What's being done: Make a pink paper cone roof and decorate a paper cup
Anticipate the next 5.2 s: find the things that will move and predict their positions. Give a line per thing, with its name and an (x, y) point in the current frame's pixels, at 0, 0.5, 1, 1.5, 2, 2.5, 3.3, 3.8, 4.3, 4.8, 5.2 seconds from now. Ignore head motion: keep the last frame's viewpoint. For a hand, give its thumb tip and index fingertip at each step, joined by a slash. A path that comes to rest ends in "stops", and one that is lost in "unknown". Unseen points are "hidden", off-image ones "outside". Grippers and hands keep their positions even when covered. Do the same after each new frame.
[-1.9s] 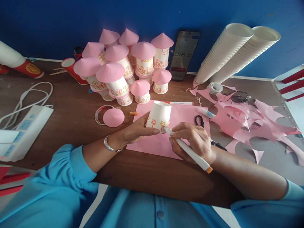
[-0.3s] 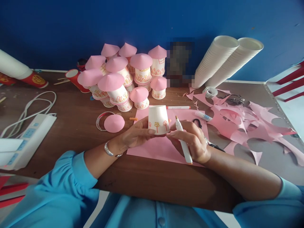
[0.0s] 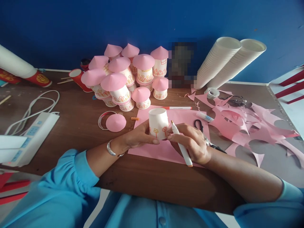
white marker with orange end: (181, 144) (181, 141) (186, 147) (185, 157) (185, 155) (185, 154) (184, 151) stops
left hand: (161, 143)/(169, 127) (160, 139)/(167, 128) (158, 134)/(163, 122) (162, 138)/(163, 124) (164, 139)/(163, 126) (165, 140)/(164, 126) (165, 141)/(166, 127) (165, 140)/(164, 125) (166, 140)/(164, 126) stops
right hand: (173, 138)/(167, 139) (170, 137)/(167, 136) (175, 158)/(169, 135) (170, 153)/(164, 143) (170, 146)/(169, 145) (169, 143)/(168, 143) (169, 139)/(168, 140) (171, 139)/(169, 142) (170, 140)/(168, 142) stops

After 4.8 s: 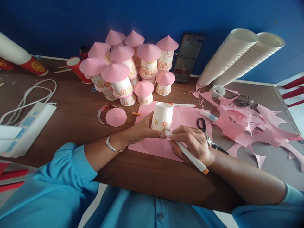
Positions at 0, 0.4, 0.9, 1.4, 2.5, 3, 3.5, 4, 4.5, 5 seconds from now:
white marker with orange end: (187, 153) (186, 151) (186, 152) (190, 155) (187, 153) (194, 137) (182, 142) (194, 152) (190, 151) (192, 151)
left hand: (170, 138)/(167, 121) (170, 138)/(167, 122) (171, 139)/(167, 123) (171, 140)/(168, 124) (171, 139)/(166, 122) (164, 129)/(168, 114) (168, 138)/(170, 126) (165, 131)/(168, 122) stops
right hand: (171, 138)/(169, 140) (171, 138)/(169, 139) (169, 138)/(169, 139) (172, 143)/(171, 145) (171, 139)/(170, 141) (179, 133)/(179, 127) (174, 135)/(171, 132) (176, 140)/(176, 141) (174, 138)/(173, 140) (176, 136)/(176, 140)

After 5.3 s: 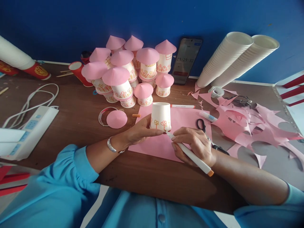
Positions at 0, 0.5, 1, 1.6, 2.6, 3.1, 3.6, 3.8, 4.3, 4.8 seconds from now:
white paper cup with flower drawings: (161, 117) (161, 117) (161, 116) (160, 116) (160, 116) (166, 120) (163, 120) (161, 117) stops
white marker with orange end: (190, 153) (190, 153) (190, 151) (189, 149) (194, 136) (191, 126) (185, 130) (197, 147) (191, 152) (188, 150)
left hand: (166, 134)/(168, 125) (169, 136)/(166, 123) (168, 134)/(166, 123) (166, 133)/(167, 123) (162, 131)/(166, 118) (160, 135)/(171, 123) (167, 137)/(169, 123) stops
right hand: (174, 140)/(174, 143) (175, 139)/(173, 142) (175, 137)/(172, 141) (175, 136)/(173, 139) (179, 132)/(176, 128) (167, 136)/(177, 119) (168, 140)/(172, 121) (183, 151)/(174, 128) (178, 143)/(177, 144) (176, 141)/(175, 142)

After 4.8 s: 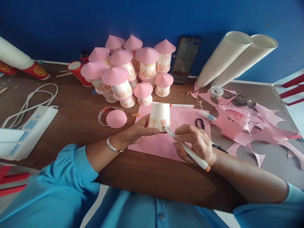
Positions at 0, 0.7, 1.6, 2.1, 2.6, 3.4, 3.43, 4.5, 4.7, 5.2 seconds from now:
white marker with orange end: (188, 149) (189, 152) (186, 150) (195, 132) (182, 124) (182, 124) (182, 124) (185, 149) (185, 148) (189, 151)
left hand: (162, 132)/(168, 123) (163, 131)/(168, 122) (164, 134)/(168, 124) (160, 132)/(167, 121) (164, 140)/(170, 120) (163, 139)/(170, 120) (163, 139)/(169, 121) (162, 132)/(167, 121) stops
right hand: (175, 141)/(175, 141) (176, 143)/(175, 145) (174, 142)/(172, 143) (179, 136)/(179, 123) (165, 134)/(172, 115) (166, 135)/(173, 111) (166, 135)/(173, 110) (173, 142)/(171, 141) (173, 140)/(171, 140) (175, 141)/(173, 142)

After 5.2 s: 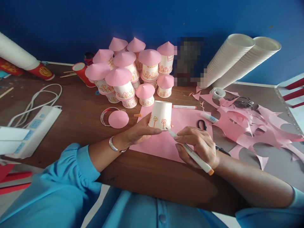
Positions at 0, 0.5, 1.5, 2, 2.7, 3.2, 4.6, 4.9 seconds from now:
white marker with orange end: (191, 152) (188, 151) (190, 153) (188, 153) (190, 151) (190, 123) (193, 150) (192, 150)
right hand: (177, 142)/(175, 143) (176, 143)/(173, 142) (177, 145)/(174, 145) (174, 144)/(171, 143) (176, 142)/(172, 142) (174, 130)/(180, 112) (178, 141)/(176, 140) (177, 139)/(176, 140)

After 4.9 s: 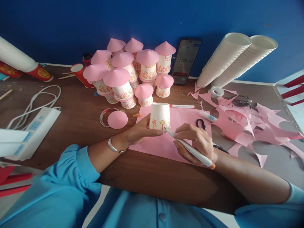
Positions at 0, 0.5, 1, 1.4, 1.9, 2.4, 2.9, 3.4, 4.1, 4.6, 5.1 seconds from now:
left hand: (164, 134)/(167, 122) (165, 134)/(167, 124) (165, 135)/(168, 123) (161, 128)/(166, 119) (163, 130)/(167, 121) (166, 132)/(167, 118) stops

